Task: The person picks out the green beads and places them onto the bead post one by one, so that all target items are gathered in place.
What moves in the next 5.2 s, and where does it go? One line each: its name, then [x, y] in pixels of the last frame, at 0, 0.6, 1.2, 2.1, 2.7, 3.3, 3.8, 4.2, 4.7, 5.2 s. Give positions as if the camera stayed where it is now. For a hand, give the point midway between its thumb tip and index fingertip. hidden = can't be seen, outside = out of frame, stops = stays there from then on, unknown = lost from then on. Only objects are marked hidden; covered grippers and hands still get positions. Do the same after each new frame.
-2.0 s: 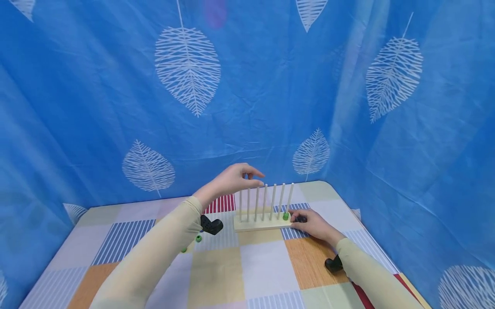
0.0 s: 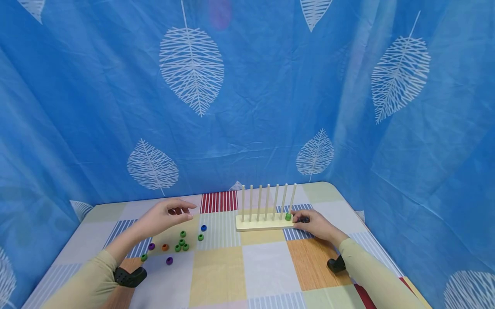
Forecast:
green bead: [144, 257] [144, 257] [144, 257] [144, 256] [143, 257] [144, 257] [144, 256] [145, 256] [143, 252] [158, 227]
left hand: [194, 213] [178, 229] [155, 245] [148, 257] [146, 258] [145, 259] [145, 259] [145, 259] [144, 253] [158, 230]

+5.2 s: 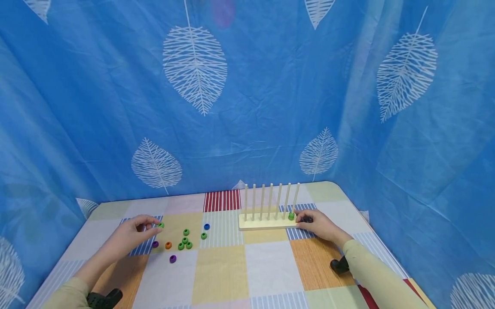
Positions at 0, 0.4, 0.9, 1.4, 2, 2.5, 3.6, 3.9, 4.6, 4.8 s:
green bead: [161, 225] [177, 215] [196, 203] [212, 196] [231, 188] [251, 184] [276, 179] [284, 179] [295, 181] [296, 182]
left hand: [162, 228] [179, 217] [197, 206] [214, 198] [234, 192] [252, 186] [278, 182] [287, 182] [297, 183] [298, 183]

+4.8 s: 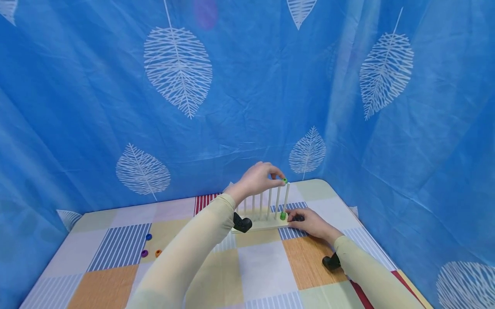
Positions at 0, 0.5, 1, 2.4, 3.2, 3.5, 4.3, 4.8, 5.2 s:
green bead: [285, 181] [288, 180] [288, 178] [289, 182] [283, 213] stops
left hand: [287, 183] [290, 182] [290, 181] [292, 183] [288, 178] [277, 177] [223, 187] [197, 205] [183, 219]

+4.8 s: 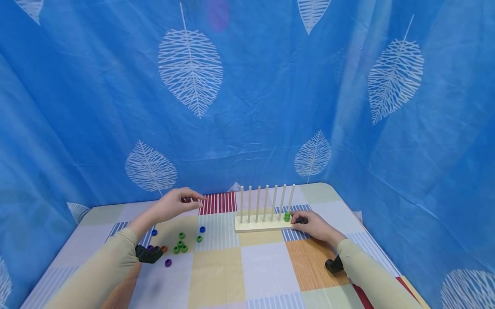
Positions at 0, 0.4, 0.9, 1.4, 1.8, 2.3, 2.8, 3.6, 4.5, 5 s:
green bead: [182, 235] [182, 235] [182, 235] [182, 235] [182, 235] [182, 234] [182, 234] [182, 234] [182, 232] [189, 215]
left hand: [204, 203] [190, 217] [183, 228] [182, 234] [182, 237] [183, 237] [183, 237] [184, 237] [184, 235] [189, 217]

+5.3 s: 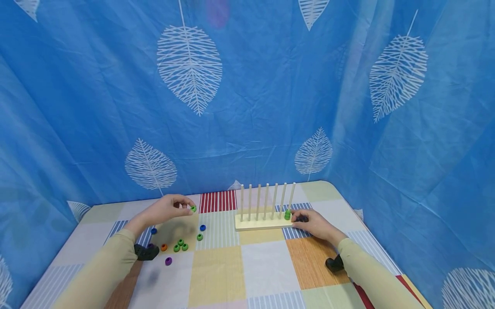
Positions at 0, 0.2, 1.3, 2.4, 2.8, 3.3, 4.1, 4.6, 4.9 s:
green bead: [193, 209] [197, 204] [224, 188] [259, 181] [271, 180] [282, 180] [293, 181] stops
left hand: [195, 211] [198, 206] [226, 190] [260, 183] [274, 184] [284, 182] [296, 182] stops

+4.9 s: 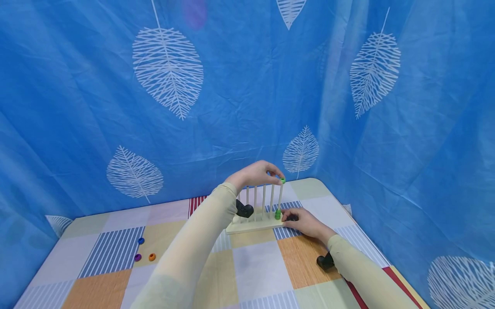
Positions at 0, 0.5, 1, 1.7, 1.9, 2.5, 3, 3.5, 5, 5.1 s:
green bead: [283, 180] [282, 185] [278, 209] stops
left hand: [285, 182] [285, 182] [284, 178] [268, 170] [255, 172] [228, 182] [204, 193] [195, 208] [190, 244] [190, 244]

